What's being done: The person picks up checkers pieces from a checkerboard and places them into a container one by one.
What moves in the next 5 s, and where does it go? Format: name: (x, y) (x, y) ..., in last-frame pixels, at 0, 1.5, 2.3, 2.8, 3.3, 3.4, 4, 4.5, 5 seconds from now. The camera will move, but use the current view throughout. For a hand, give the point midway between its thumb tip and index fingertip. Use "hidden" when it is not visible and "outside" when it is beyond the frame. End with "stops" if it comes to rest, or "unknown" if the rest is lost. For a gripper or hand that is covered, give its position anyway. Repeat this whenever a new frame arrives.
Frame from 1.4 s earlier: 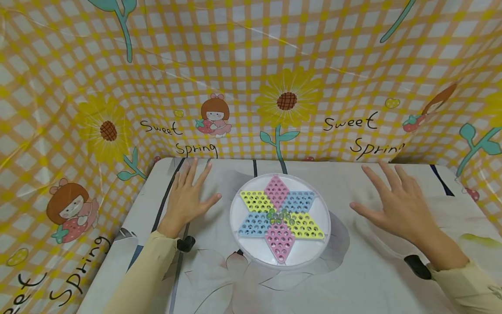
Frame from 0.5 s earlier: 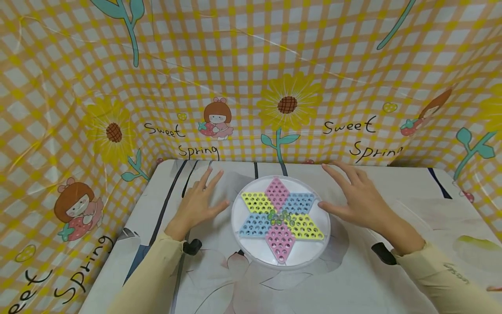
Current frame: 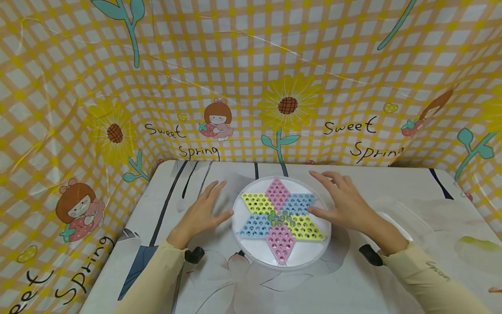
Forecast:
clear green glass marble: (293, 222) (293, 222) (293, 222) (292, 221) (294, 216) (295, 215) (299, 208) (308, 203) (328, 198)
left hand: (243, 195) (250, 217) stops
right hand: (321, 191) (307, 219) (306, 224) (306, 223) (309, 216) (310, 214) (313, 208) (322, 203) (341, 199)

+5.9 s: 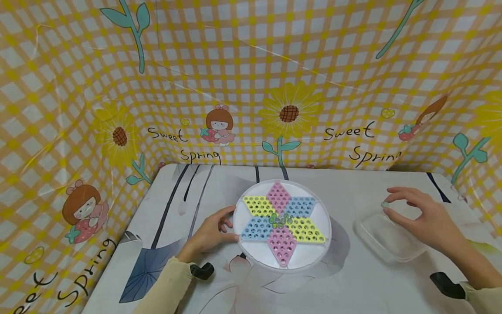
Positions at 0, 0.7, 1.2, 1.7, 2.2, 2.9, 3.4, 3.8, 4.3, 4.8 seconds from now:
clear green glass marble: (384, 206) (392, 214) (386, 220) (371, 219) stops
right hand: (395, 207) (403, 217) (399, 222) (396, 220) (397, 213) (396, 206) (388, 196) (375, 193) (354, 190) (332, 193)

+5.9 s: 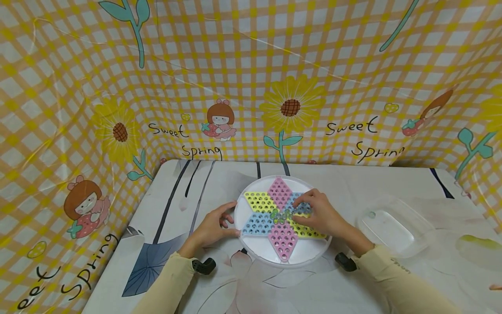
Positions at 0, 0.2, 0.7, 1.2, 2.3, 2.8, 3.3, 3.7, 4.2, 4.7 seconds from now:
clear green glass marble: (291, 217) (291, 217) (291, 216) (291, 216) (293, 210) (295, 205) (296, 202) (299, 200) (306, 196) (321, 193)
right hand: (305, 212) (304, 214) (304, 217) (303, 217) (306, 212) (308, 205) (310, 203) (313, 201) (320, 197) (335, 195)

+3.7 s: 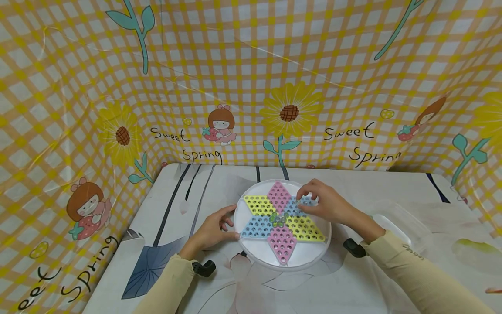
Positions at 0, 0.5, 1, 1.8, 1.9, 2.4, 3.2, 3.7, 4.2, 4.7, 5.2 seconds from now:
clear green glass marble: (298, 202) (304, 199) (319, 196) (360, 197) (363, 198) (379, 203) (391, 218) (388, 220) (387, 220) (374, 224) (374, 224)
right hand: (311, 204) (318, 199) (333, 197) (371, 198) (374, 199) (390, 204) (401, 219) (399, 222) (398, 222) (399, 219) (398, 211)

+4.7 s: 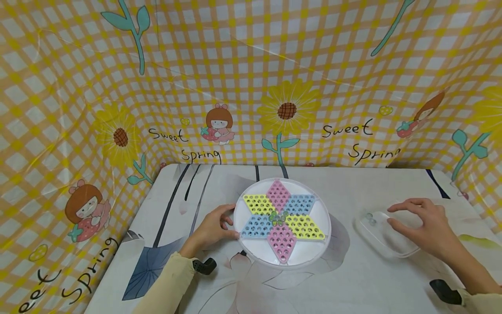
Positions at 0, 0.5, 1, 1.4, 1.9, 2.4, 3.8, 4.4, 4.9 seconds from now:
right hand: (399, 216) (398, 208) (387, 192) (381, 187) (371, 184) (351, 182) (301, 192) (297, 203) (296, 210)

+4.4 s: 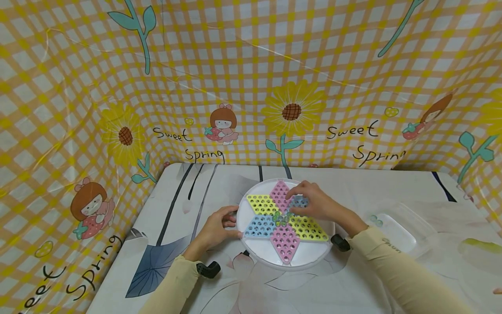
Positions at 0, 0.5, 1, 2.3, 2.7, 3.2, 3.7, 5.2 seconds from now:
clear green glass marble: (288, 215) (288, 215) (288, 213) (289, 213) (289, 214) (290, 208) (291, 201) (357, 192)
right hand: (301, 204) (300, 211) (302, 214) (303, 214) (303, 214) (304, 209) (304, 203) (369, 196)

